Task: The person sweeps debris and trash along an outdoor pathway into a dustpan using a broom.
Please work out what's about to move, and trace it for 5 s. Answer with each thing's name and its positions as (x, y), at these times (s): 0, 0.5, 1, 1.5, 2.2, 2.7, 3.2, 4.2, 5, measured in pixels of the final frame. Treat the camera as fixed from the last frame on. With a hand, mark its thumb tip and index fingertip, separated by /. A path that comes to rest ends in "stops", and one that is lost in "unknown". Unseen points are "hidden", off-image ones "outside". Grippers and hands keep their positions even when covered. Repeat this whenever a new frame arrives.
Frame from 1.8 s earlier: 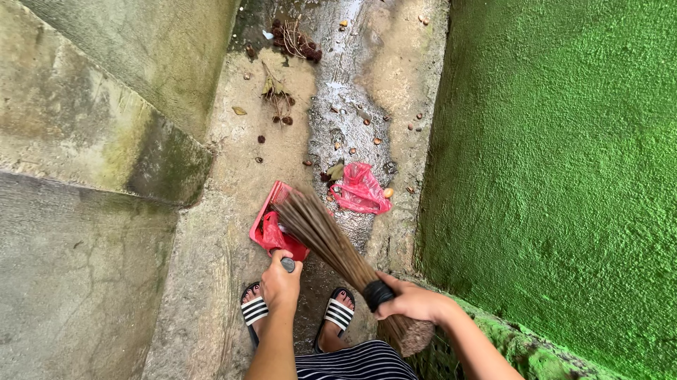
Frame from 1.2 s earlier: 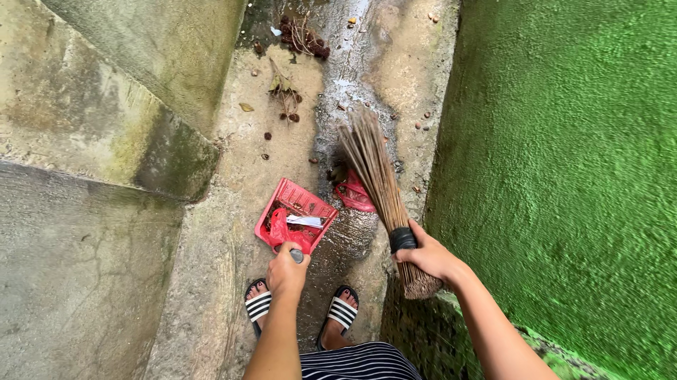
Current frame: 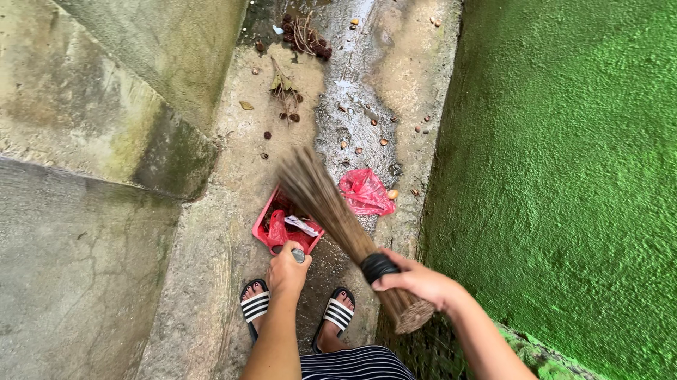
stick broom: (351, 241) (360, 183) (333, 253) (366, 259) (361, 255) (315, 306) (365, 300) (364, 270) (332, 308)
red dustpan: (289, 224) (291, 216) (284, 217) (291, 219) (292, 243) (280, 247) (292, 249) (306, 232) (306, 240)
pink plastic bag: (366, 193) (366, 193) (366, 193) (366, 193) (366, 193) (366, 193) (366, 193) (349, 203) hidden
red plastic bag: (281, 231) (281, 229) (274, 228) (286, 235) (279, 259) (263, 263) (278, 262) (293, 243) (277, 246)
white paper scrap: (301, 225) (299, 222) (299, 222) (299, 222) (300, 247) (301, 249) (303, 250) (317, 235) hidden
green leaf: hidden (308, 202) hidden hidden (316, 233) (312, 232) (309, 232) (323, 216) hidden
left hand: (310, 258)/(298, 249) (309, 254)/(298, 247) (308, 251)/(297, 244) (293, 266)/(283, 258) (281, 291)/(271, 281) (279, 293)/(270, 282) (284, 292)/(277, 284) (303, 274)/(294, 263) (295, 279)/(287, 269)
right hand: (376, 290)/(367, 256) (366, 226)/(379, 192) (354, 304)/(353, 255) (386, 305)/(392, 269) (366, 308)/(384, 271) (320, 371)/(341, 320) (361, 367)/(389, 318) (350, 320)/(379, 278) (339, 379)/(352, 319)

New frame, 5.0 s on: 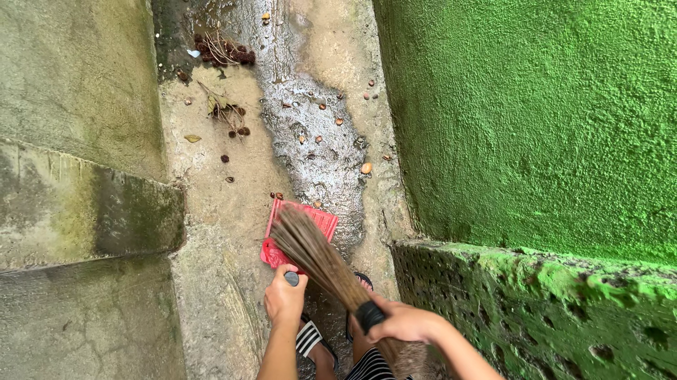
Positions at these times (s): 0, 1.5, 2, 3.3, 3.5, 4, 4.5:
stick broom: (344, 285) (323, 234) (361, 255) (387, 223) (347, 239) (325, 235) (370, 202)
red dustpan: (299, 236) (284, 240) (289, 241) (285, 205) (279, 198) (274, 192) (305, 176)
pink plastic bag: hidden (277, 226) (289, 240) (295, 198) (291, 191) (274, 192) (307, 158)
red plastic bag: (275, 253) (284, 258) (287, 257) (269, 210) (262, 201) (258, 197) (295, 184)
white paper scrap: hidden (304, 238) hidden (294, 221) (289, 214) (304, 199) (318, 185)
green leaf: hidden (280, 243) hidden (277, 186) (273, 182) (289, 174) (305, 165)
left hand: (303, 276)/(293, 270) (304, 277)/(291, 276) (309, 276)/(298, 272) (278, 243)/(270, 231) (282, 235)/(274, 225) (279, 227)/(271, 218) (291, 207)/(285, 197)
right hand: (372, 343)/(367, 287) (351, 277)/(343, 231) (393, 292)/(388, 253) (375, 260)/(397, 244) (330, 278)/(361, 254) (332, 275)/(345, 246) (387, 249)/(397, 223)

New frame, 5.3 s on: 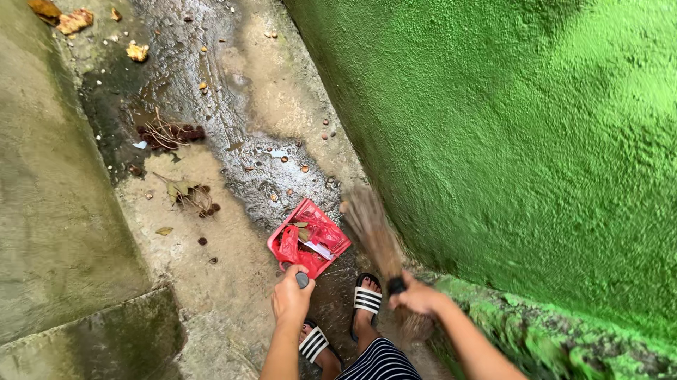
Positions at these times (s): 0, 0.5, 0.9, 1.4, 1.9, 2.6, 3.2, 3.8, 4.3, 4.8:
stick broom: (386, 259) (360, 289) (395, 268) (374, 263) (366, 282) (352, 266) (331, 212) (308, 221) (301, 247) (308, 232)
red dustpan: (308, 239) (307, 236) (307, 238) (302, 239) (300, 244) (270, 250) (261, 231) (247, 229) stops
pink plastic bag: (319, 231) (303, 241) (314, 233) (311, 233) (301, 241) (268, 244) (259, 218) (251, 218) (238, 233) (242, 224)
red plastic bag: (294, 248) (286, 246) (291, 247) (286, 245) (292, 260) (267, 266) (254, 249) (236, 243) (233, 246) (247, 242)
white paper scrap: (318, 249) (321, 252) (324, 254) hidden hidden hidden (274, 233) (264, 230) hidden hidden
left hand: (312, 282)/(303, 273) (315, 278)/(305, 268) (316, 273)/(307, 265) (313, 270)/(304, 263) (305, 284)/(296, 277) (281, 286)/(272, 284) (270, 258)/(261, 256) (263, 252)/(255, 250) (263, 250)/(255, 249) (250, 254)/(243, 253)
right hand: (388, 306)/(397, 270) (379, 342)/(388, 299) (415, 322)/(422, 272) (384, 314)/(392, 270) (389, 329)/(390, 285) (383, 304)/(374, 260) (353, 251)/(359, 212) (321, 266)/(324, 219) (328, 292)/(328, 247) (340, 276)/(338, 231)

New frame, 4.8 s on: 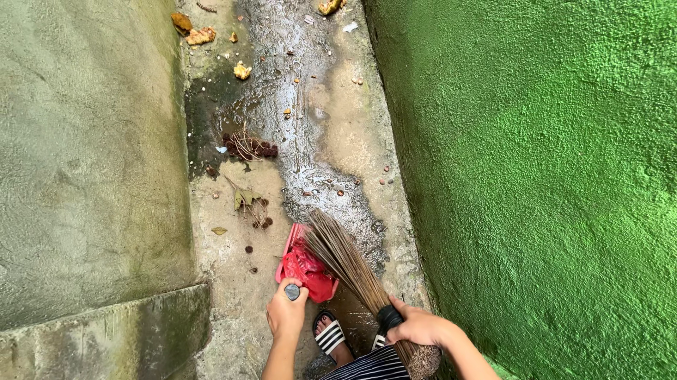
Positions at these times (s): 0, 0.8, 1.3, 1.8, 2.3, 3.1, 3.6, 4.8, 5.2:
stick broom: (366, 287) (367, 199) (350, 209) (376, 194) (367, 149) (385, 188) (412, 167) (391, 186) (365, 197)
red dustpan: (308, 262) (312, 221) (308, 203) (308, 195) (316, 195) (314, 190) (317, 163) (316, 162) (312, 167)
pink plastic bag: (306, 259) (312, 217) (307, 198) (311, 193) (317, 192) (315, 183) (319, 157) (321, 160) (319, 163)
red plastic bag: (306, 278) (303, 235) (305, 217) (304, 208) (308, 211) (308, 202) (305, 177) (303, 170) (298, 173)
left hand: (305, 289)/(299, 286) (309, 249)/(300, 245) (314, 228)/(305, 227) (311, 230)/(303, 227) (319, 228)/(311, 225) (311, 220)/(305, 219) (298, 198)/(292, 195) (314, 192)/(307, 186) (312, 198)/(306, 192)
right hand: (391, 343)/(392, 294) (381, 241)/(389, 206) (371, 246)/(371, 214) (406, 221)/(398, 197) (384, 189)/(385, 156) (414, 220)/(410, 197) (422, 200)/(434, 179) (406, 221)/(412, 193) (363, 233)/(376, 203)

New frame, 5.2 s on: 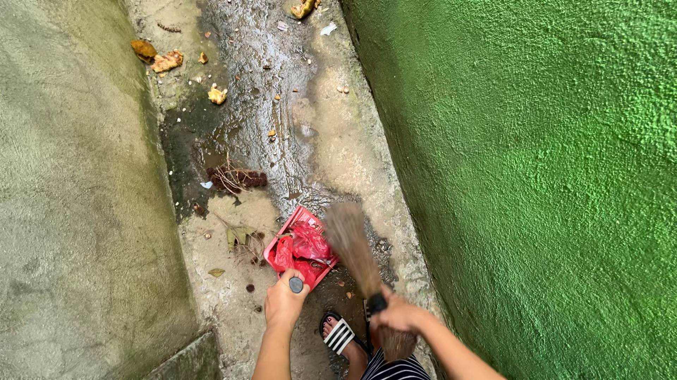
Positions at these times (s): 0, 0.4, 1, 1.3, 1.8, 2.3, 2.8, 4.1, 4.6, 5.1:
stick broom: (367, 277) (364, 305) (365, 302) (359, 291) (366, 294) (351, 337) (317, 358) outside (299, 364) (287, 297)
red dustpan: (303, 247) (295, 257) (300, 295) (299, 311) (325, 339) outside outside outside outside outside
pink plastic bag: (310, 242) (298, 262) (298, 294) (297, 310) (325, 335) (315, 378) outside outside outside outside
red plastic bag: (288, 258) (280, 269) (298, 313) (298, 333) (332, 361) outside outside outside outside outside
left hand: (307, 286)/(300, 279) (297, 292)/(288, 282) (276, 315)/(267, 313) (277, 339)/(267, 337) outside outside outside outside outside outside
right hand: (370, 327)/(380, 278) (386, 364)/(387, 305) (404, 351)/(383, 286) (406, 325)/(366, 270) (421, 301)/(367, 266) (407, 350)/(354, 311) (374, 367)/(330, 329) outside/(336, 357) (355, 370)/(318, 322) (339, 321)/(314, 265)

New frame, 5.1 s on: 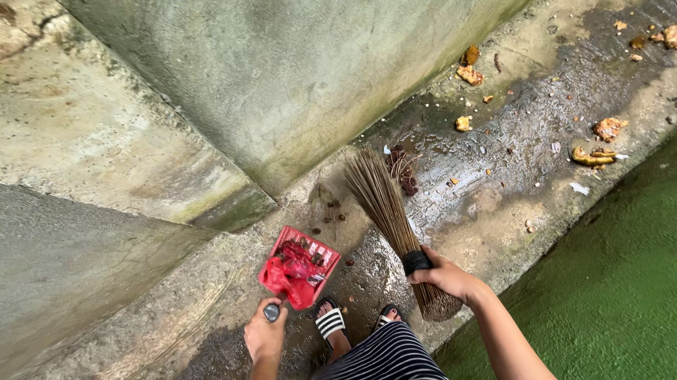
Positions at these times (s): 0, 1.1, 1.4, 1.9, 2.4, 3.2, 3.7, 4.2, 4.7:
stick broom: (400, 234) (311, 256) (302, 265) (317, 283) (323, 281) (395, 268) (352, 222) (319, 250) (317, 276)
red dustpan: (300, 266) (267, 242) (260, 247) (285, 241) (292, 236) (294, 238) (292, 236) (280, 234) (274, 235)
pink plastic bag: (299, 262) (269, 238) (262, 246) hidden hidden (296, 233) (293, 229) (288, 229) hidden
red plastic bag: (288, 284) (252, 254) (248, 257) (268, 251) (273, 252) (278, 248) (276, 246) (270, 240) (264, 240)
white paper scrap: hidden (282, 259) hidden hidden hidden (297, 248) (297, 245) (297, 247) hidden
leafy twig with brown fruits: (325, 203) hidden hidden (279, 208) (286, 210) (296, 214) (293, 212) (277, 214) (276, 215)
left hand: (282, 311)/(280, 305) (242, 270)/(240, 263) (238, 266)/(237, 260) (246, 248)/(244, 244) (264, 244)/(258, 236) (269, 249)/(263, 241) (265, 251)/(258, 244) (267, 246)/(261, 241) (261, 249)/(259, 247)
right hand: (411, 281)/(425, 245) (317, 308)/(331, 266) (317, 324)/(327, 279) (335, 350)/(344, 298) (337, 342)/(347, 293) (424, 346)/(427, 289) (354, 270)/(369, 237) (330, 299)/(338, 260) (337, 347)/(346, 303)

